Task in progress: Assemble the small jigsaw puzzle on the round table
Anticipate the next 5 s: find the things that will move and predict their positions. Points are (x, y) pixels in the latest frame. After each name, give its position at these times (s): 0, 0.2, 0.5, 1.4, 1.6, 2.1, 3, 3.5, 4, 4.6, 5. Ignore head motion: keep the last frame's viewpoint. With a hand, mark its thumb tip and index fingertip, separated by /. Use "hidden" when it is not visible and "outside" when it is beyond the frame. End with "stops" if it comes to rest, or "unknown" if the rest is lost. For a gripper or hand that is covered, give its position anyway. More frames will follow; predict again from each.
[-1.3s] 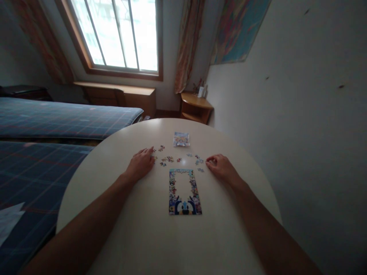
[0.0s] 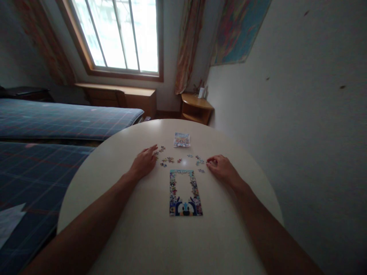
light blue puzzle piece: (198, 157) (198, 157) (198, 157) (198, 157) (198, 157) (198, 157) (198, 157) (197, 157) (202, 156) (202, 160) (193, 164)
left hand: (154, 156)/(158, 146) (154, 156)/(158, 146) (149, 152)/(151, 148) (151, 156)/(151, 152) (151, 156)/(151, 152) (150, 154)/(152, 152) (148, 155)/(151, 153) (149, 159)/(149, 159) (151, 160)/(149, 157) (172, 174)/(175, 166) (177, 178)/(181, 173)
right hand: (209, 164)/(207, 162) (208, 164)/(207, 162) (209, 163)/(206, 162) (204, 166)/(201, 163) (205, 165)/(201, 162) (208, 164)/(203, 162) (202, 163)/(201, 161) (202, 161)/(198, 157) (205, 159)/(201, 157) (204, 162)/(202, 160) (194, 165)/(193, 164)

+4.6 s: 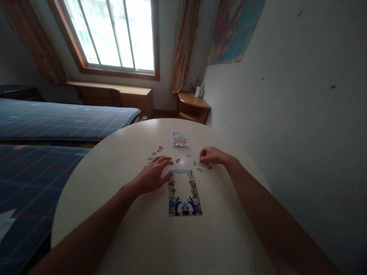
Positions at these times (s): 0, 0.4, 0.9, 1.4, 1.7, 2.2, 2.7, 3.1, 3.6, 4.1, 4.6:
light blue puzzle piece: (200, 159) (192, 164) (182, 177) (184, 195) (185, 197) stops
left hand: (171, 174)/(174, 166) (176, 178)/(179, 173) (182, 178)/(179, 182) (182, 194)/(181, 197) (181, 197)/(182, 201) (180, 196)/(179, 197) (166, 181)/(168, 175) (151, 166)/(150, 161) (147, 167)/(147, 166) (151, 168)/(151, 166) (160, 165)/(161, 165)
right hand: (202, 161)/(200, 159) (192, 164)/(192, 163) (182, 175)/(184, 177) (187, 196)/(188, 197) (188, 200)/(191, 200) (188, 200)/(189, 199) (181, 201)/(188, 195) (188, 185)/(190, 183) (210, 164)/(208, 162) stops

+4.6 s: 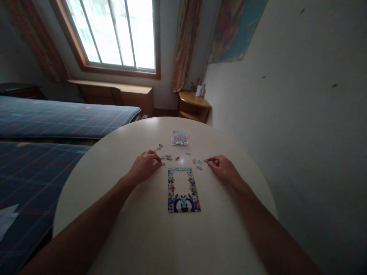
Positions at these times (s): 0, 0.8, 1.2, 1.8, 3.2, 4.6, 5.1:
blue and white patterned puzzle piece: (162, 163) (165, 166) (170, 165) (183, 172) (183, 192) stops
left hand: (160, 163)/(160, 163) (163, 166)/(163, 166) (168, 166)/(168, 167) (180, 176)/(179, 173) (175, 206)/(181, 172) (176, 206)/(180, 172) (176, 188)/(178, 169)
right hand: (210, 162)/(207, 162) (210, 162)/(207, 162) (202, 161)/(200, 159) (185, 170)/(185, 174) (183, 190)/(184, 189) (184, 188)/(184, 183) (210, 164)/(207, 162)

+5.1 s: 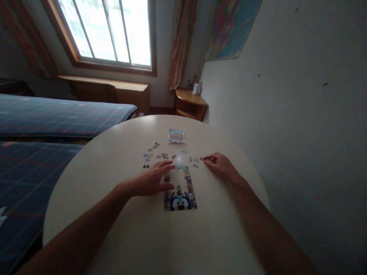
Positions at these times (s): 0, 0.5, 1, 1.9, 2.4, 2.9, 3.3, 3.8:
dark navy puzzle piece: (146, 167) (147, 166) (149, 168) (152, 169) stops
left hand: (172, 186)/(175, 167) (144, 171)/(144, 166) (145, 171)/(145, 170) (147, 170)/(147, 171) (150, 171)/(149, 170) (150, 171)/(149, 170) (157, 175)/(155, 164) (181, 203)/(175, 170)
right hand: (206, 161)/(204, 159) (208, 162)/(206, 159) (207, 164)/(206, 162) (207, 163)/(206, 160) (207, 161)/(205, 161) (207, 159)/(204, 159) (184, 181)/(183, 180) (180, 187)/(179, 188)

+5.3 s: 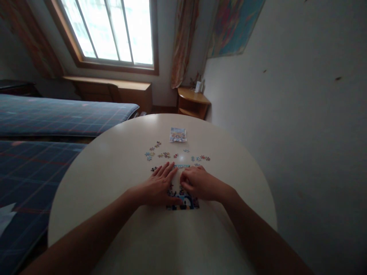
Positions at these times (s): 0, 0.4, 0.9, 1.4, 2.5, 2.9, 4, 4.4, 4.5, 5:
right hand: (183, 184)/(183, 187) (186, 184)/(183, 188) (183, 186)/(181, 189) (184, 186)/(182, 190) (187, 188)/(186, 188) (187, 189)/(187, 190) (187, 191)/(188, 191) (186, 185)/(188, 185) (187, 177)/(188, 178) (189, 162)/(187, 159)

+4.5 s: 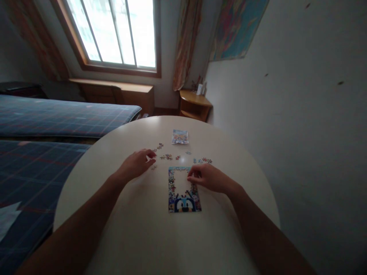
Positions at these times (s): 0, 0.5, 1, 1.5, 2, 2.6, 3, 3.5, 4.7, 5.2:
reddish multicolored puzzle piece: (178, 157) (178, 157) (178, 158) (189, 160) (194, 158) (193, 159) (190, 158) (180, 167) (193, 157) (190, 158)
dark multicolored puzzle piece: (159, 147) (159, 147) (159, 147) (159, 147) (159, 147) (159, 147) (159, 147) (159, 147) (162, 149) (179, 160)
left hand: (154, 161)/(154, 158) (153, 166)/(154, 166) (153, 165)/(154, 163) (146, 162)/(148, 160) (145, 161)/(146, 158) (149, 160)/(149, 158) (155, 160)/(155, 160) (177, 168)/(178, 169) (162, 150)/(162, 148) (179, 159)/(174, 159)
right hand: (189, 179)/(190, 180) (191, 164)/(189, 161) (182, 166)/(178, 158) (191, 161)/(189, 162) (195, 160)/(194, 159) (194, 161)/(194, 160) (191, 159)/(191, 159) (180, 166)/(181, 165) (195, 158)/(194, 158) (192, 158)/(191, 157)

